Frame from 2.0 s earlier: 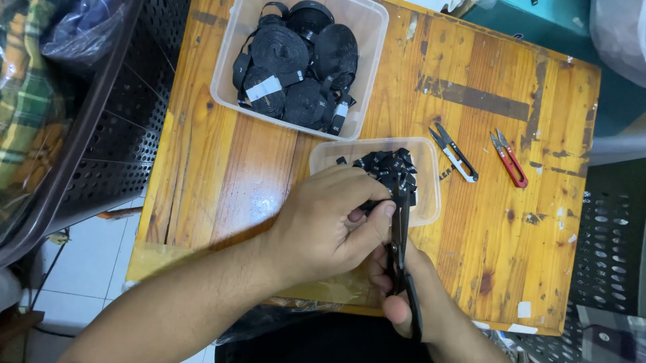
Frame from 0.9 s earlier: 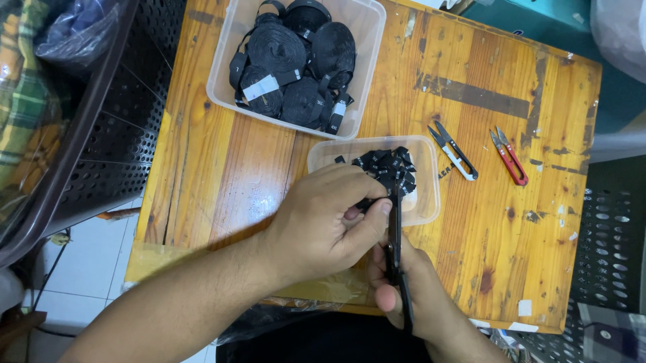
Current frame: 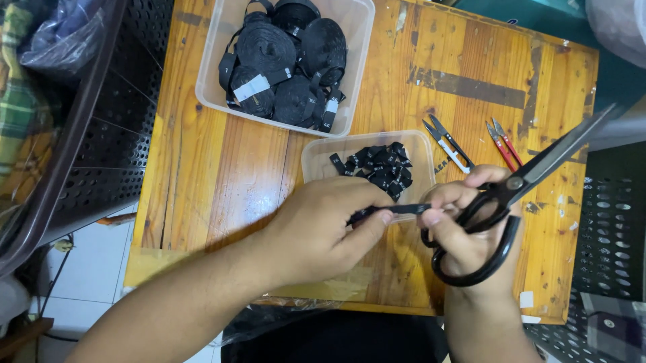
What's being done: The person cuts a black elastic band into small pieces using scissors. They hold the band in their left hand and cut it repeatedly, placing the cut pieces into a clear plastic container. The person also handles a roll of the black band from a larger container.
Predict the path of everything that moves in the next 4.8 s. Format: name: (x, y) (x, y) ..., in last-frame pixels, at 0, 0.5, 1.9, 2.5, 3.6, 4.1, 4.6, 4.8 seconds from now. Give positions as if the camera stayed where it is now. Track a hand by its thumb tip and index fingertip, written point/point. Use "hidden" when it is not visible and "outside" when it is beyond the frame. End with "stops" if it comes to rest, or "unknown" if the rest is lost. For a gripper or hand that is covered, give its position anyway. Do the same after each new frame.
large black scissors: (513, 186) (517, 179) (404, 267) (395, 260) (392, 255) (493, 213) (483, 196) (497, 186)
black elastic band strip: (394, 210) (397, 205) (371, 196) (366, 201) (361, 203) (377, 212) (376, 211) (390, 208)
left hand: (387, 215)/(390, 218) (382, 208)/(394, 209) (381, 201)/(379, 212) (378, 205)/(377, 209) (377, 207)/(373, 214) (391, 219)/(387, 228) (392, 216)/(390, 221) (389, 211)/(391, 209)
right hand: (428, 212)/(470, 188) (436, 207)/(474, 179) (406, 327)/(379, 267) (389, 312)/(364, 253) (384, 300)/(363, 252) (396, 237)/(444, 202) (396, 223)/(440, 195) (414, 215)/(456, 187)

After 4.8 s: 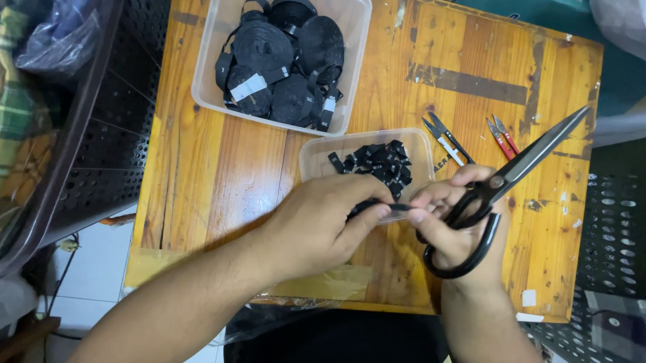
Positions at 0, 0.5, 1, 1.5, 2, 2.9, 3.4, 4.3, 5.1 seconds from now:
large black scissors: (496, 184) (519, 176) (503, 180) (454, 241) (404, 272) (398, 265) (396, 260) (392, 255) (413, 257)
black elastic band strip: (388, 207) (399, 201) (389, 203) (362, 186) (369, 189) (369, 189) (369, 190) (364, 192) (366, 195)
left hand: (386, 210)/(388, 208) (368, 204)/(394, 198) (385, 209)/(386, 213) (373, 189)/(379, 194) (375, 192)/(381, 194) (375, 192)/(381, 194) (376, 194)/(380, 199) (375, 194)/(377, 202) (381, 200)/(382, 207)
right hand: (413, 214)/(454, 185) (439, 201)/(480, 181) (425, 207)/(466, 181) (458, 283)/(432, 245) (427, 333)/(385, 286) (410, 324)/(377, 274) (403, 313)/(376, 267) (393, 303)/(374, 267) (405, 311)/(396, 264)

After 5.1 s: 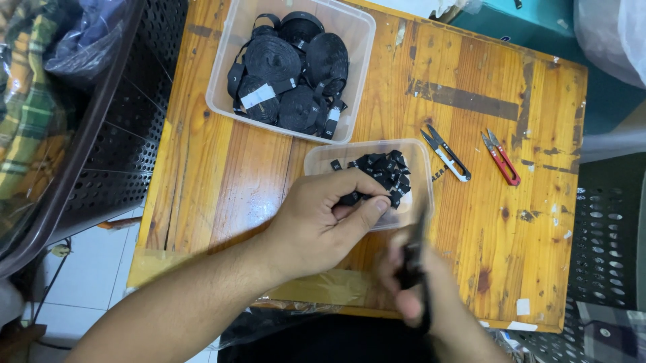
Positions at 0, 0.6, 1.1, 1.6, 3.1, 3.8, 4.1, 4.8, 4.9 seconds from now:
large black scissors: (413, 258) (489, 209) (482, 204) (506, 190) (407, 268) (403, 261) (401, 260) (401, 259) (412, 261)
black elastic band strip: (369, 198) (376, 213) (377, 214) (396, 214) (376, 203) (374, 204) (373, 204) stops
left hand: (384, 202)/(385, 210) (389, 218)/(394, 222) (393, 220)/(396, 218) (389, 216)/(399, 214) (378, 205)/(371, 218) stops
right hand: (406, 308)/(396, 266) (395, 229)/(445, 203) (402, 229)/(443, 205) (434, 222)/(469, 196) (420, 316)/(388, 279) (411, 306)/(382, 271) (406, 302)/(380, 271) (402, 298)/(384, 272) (401, 307)/(389, 258)

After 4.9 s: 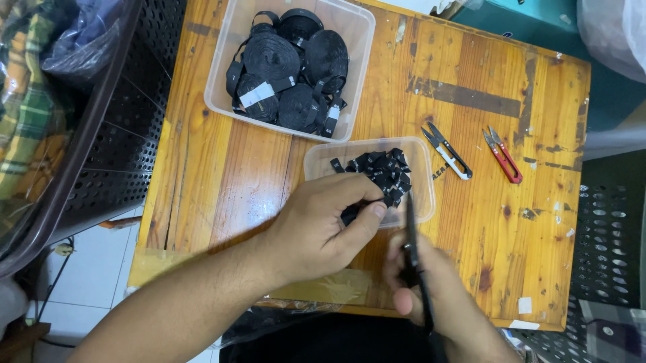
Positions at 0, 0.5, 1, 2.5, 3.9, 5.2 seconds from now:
large black scissors: (413, 260) (473, 213) (470, 208) (505, 189) (403, 261) (474, 199)
black elastic band strip: (369, 204) (390, 222) (394, 224) (393, 207) (370, 199) (387, 219)
left hand: (378, 205)/(374, 218) (390, 229)/(373, 231) (393, 230)/(376, 233) (387, 213)/(388, 216) (382, 204)/(381, 217) (397, 228)/(395, 226)
right hand: (402, 306)/(390, 257) (396, 233)/(435, 209) (400, 233)/(423, 207) (422, 210)/(460, 183) (416, 307)/(380, 268) (398, 228)/(436, 205)

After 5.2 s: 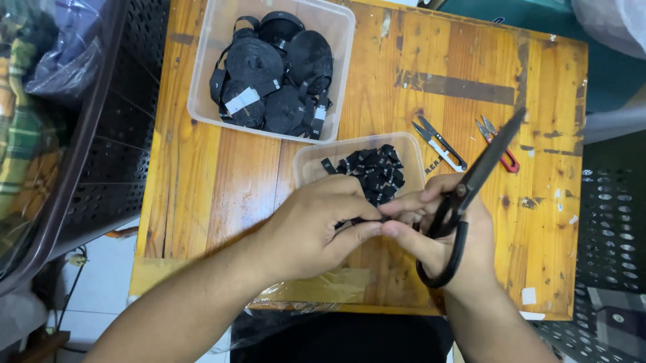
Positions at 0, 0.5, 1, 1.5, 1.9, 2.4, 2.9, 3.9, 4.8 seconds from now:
large black scissors: (460, 194) (477, 170) (465, 201) (413, 264) (401, 263) (394, 259) (392, 258) (467, 198) (429, 211)
black elastic band strip: (373, 219) (385, 210) (366, 192) (364, 195) (370, 198) (364, 198) (358, 199) (369, 214) (356, 198)
left hand: (381, 228)/(382, 225) (377, 217)/(384, 217) (364, 193)/(375, 202) (360, 197)/(371, 208) (365, 202)/(375, 212) (364, 202)/(368, 209) (365, 202)/(366, 212) (374, 217)/(368, 227) (368, 200)/(372, 204)
right hand: (386, 227)/(423, 201) (408, 204)/(443, 186) (490, 276)/(436, 215) (397, 251)/(404, 281) (424, 323)/(383, 270) (397, 304)/(378, 267) (379, 298)/(377, 265) (387, 228)/(423, 196) (390, 248)/(398, 205)

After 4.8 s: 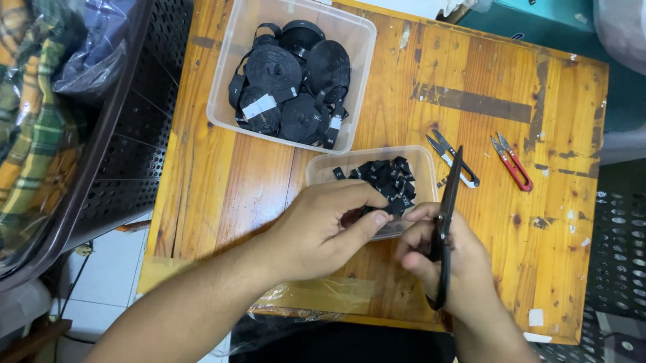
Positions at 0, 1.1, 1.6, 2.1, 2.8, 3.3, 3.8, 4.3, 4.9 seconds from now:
large black scissors: (443, 228) (496, 202) (501, 200) (500, 198) (487, 200) (481, 200) (481, 202) (483, 203) (444, 230)
black elastic band strip: (371, 212) (397, 224) (402, 221) (403, 220) (393, 225) (392, 225) (388, 225) (393, 225) (354, 206)
small clear plastic container of cut pieces: (372, 190) (372, 190) (372, 190) (372, 190) (372, 190) (372, 190) (372, 190) (372, 190) (377, 202)
left hand: (384, 216)/(387, 219) (391, 234)/(385, 236) (392, 226)/(377, 240) (385, 223)/(383, 236) (376, 224)/(387, 230) (380, 235)/(368, 234) (373, 222)/(393, 222) (379, 227)/(388, 228) (372, 200)/(382, 200)
right hand: (402, 263)/(411, 220) (419, 221)/(456, 199) (426, 217)/(463, 198) (425, 216)/(466, 191) (413, 221)/(453, 193) (410, 224)/(446, 195) (408, 225)/(444, 194) (409, 223)/(447, 194) (465, 276)/(412, 230)

